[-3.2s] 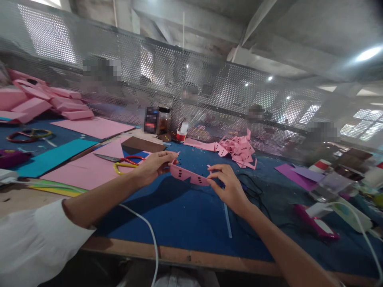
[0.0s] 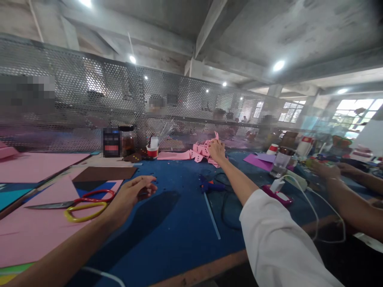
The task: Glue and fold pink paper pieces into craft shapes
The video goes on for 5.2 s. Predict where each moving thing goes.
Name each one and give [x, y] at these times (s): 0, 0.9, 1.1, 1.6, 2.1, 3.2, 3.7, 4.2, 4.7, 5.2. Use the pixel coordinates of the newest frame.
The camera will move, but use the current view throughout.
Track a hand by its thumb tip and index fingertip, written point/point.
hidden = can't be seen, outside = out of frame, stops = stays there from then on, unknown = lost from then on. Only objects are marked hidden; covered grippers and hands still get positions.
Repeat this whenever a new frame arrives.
pink paper triangle: [48, 206] [48, 206] [48, 206] [48, 206] [38, 219] [54, 227] outside [105, 189] [161, 187] [164, 187]
scissors with red and yellow handles: [78, 205] [78, 205] [78, 205] [78, 205] [77, 210] [90, 193] [82, 206] [78, 199] stops
left hand: [152, 177]/[155, 181] [137, 193]/[139, 188] [83, 212]/[86, 207] [31, 249]/[50, 238] [45, 233]/[56, 230] [43, 227]/[63, 219] outside [76, 174]/[71, 165] [138, 174]/[137, 171] [143, 177]/[139, 170]

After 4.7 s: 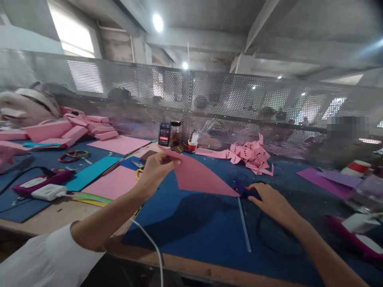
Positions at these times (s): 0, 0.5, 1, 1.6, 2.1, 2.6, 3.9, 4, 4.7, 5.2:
pink paper triangle: [199, 176] [205, 178] [210, 181] [200, 201] [203, 199] [204, 198] [204, 212] stops
blue hot glue gun: [245, 191] [256, 189] stops
left hand: [182, 161]/[182, 158] [185, 164]/[183, 158] [191, 168]/[189, 163] [169, 204]/[176, 200] [181, 208]/[190, 208] [180, 205]/[190, 207] [181, 217]/[189, 220] stops
right hand: [251, 195]/[248, 189] [265, 197]/[261, 190] [234, 192]/[232, 185] [232, 213]/[229, 215] [232, 212]/[226, 216] [233, 209]/[227, 213] [197, 188]/[197, 190] [197, 187]/[198, 189] stops

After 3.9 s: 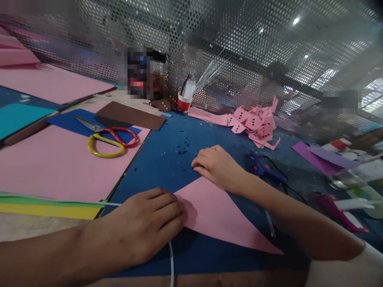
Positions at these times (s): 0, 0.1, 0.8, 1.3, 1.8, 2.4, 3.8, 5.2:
left hand: [177, 222]/[189, 220] [177, 221]/[189, 219] [177, 224]/[188, 220] [177, 224]/[190, 220] [178, 222]/[189, 222] [177, 204]/[188, 207] [173, 191]/[181, 196] [173, 190]/[180, 195]
right hand: [195, 167]/[194, 169] [195, 166]/[195, 168] [197, 167]/[196, 168] [198, 164]/[197, 166] [198, 160]/[194, 162] [202, 153]/[198, 156] stops

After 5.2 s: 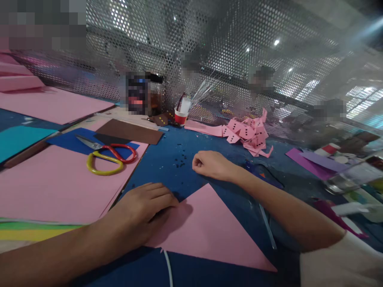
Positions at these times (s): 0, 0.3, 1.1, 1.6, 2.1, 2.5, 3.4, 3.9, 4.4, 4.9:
tiny black bead: hidden hidden hidden hidden [177, 179] [173, 182] [170, 180] [172, 180] [170, 180] [168, 182]
left hand: [171, 205]/[179, 210] [170, 205]/[178, 210] [173, 195]/[177, 197] [173, 194]/[177, 197] [177, 185]/[176, 184] [175, 182]/[173, 188] [172, 178]/[170, 185] [176, 182]/[173, 186] [172, 180]/[170, 187] [170, 182]/[168, 188]
right hand: [197, 167]/[196, 170] [196, 167]/[195, 169] [195, 168]/[195, 170] [196, 167]/[195, 169] [179, 178]/[178, 179] [175, 182]/[174, 184] [174, 182]/[173, 182] [177, 181]/[175, 183] [175, 181]/[173, 183] [171, 183]/[172, 185]

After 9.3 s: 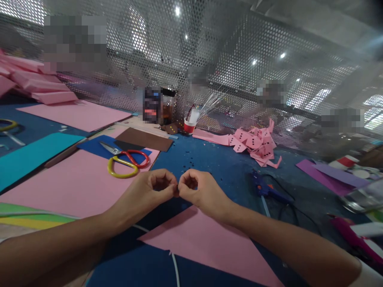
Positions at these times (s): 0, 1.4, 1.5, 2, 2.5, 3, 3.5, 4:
pink paper triangle: [211, 239] [211, 239] [211, 239] [211, 239] [211, 239] [211, 239] [211, 239] [209, 228]
tiny black bead: [178, 187] [180, 187] [180, 187] [178, 188] [192, 175] [191, 164] hidden hidden
left hand: [178, 186]/[176, 190] [180, 185]/[179, 190] [182, 187]/[179, 190] [177, 186]/[176, 190] [172, 185]/[168, 195] [177, 187]/[173, 195] unknown
right hand: [179, 189]/[181, 191] [181, 188]/[183, 189] [181, 188]/[183, 190] [180, 189]/[182, 191] [194, 173]/[194, 173] [193, 163]/[196, 166] [226, 223]/[226, 219] [231, 254]/[225, 243]

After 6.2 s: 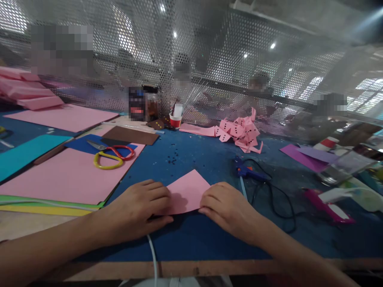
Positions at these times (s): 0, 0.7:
pink paper triangle: [189, 192] [190, 183]
left hand: [173, 212]/[171, 211] [167, 196]/[166, 200]
right hand: [201, 210]/[201, 208] [205, 200]/[203, 199]

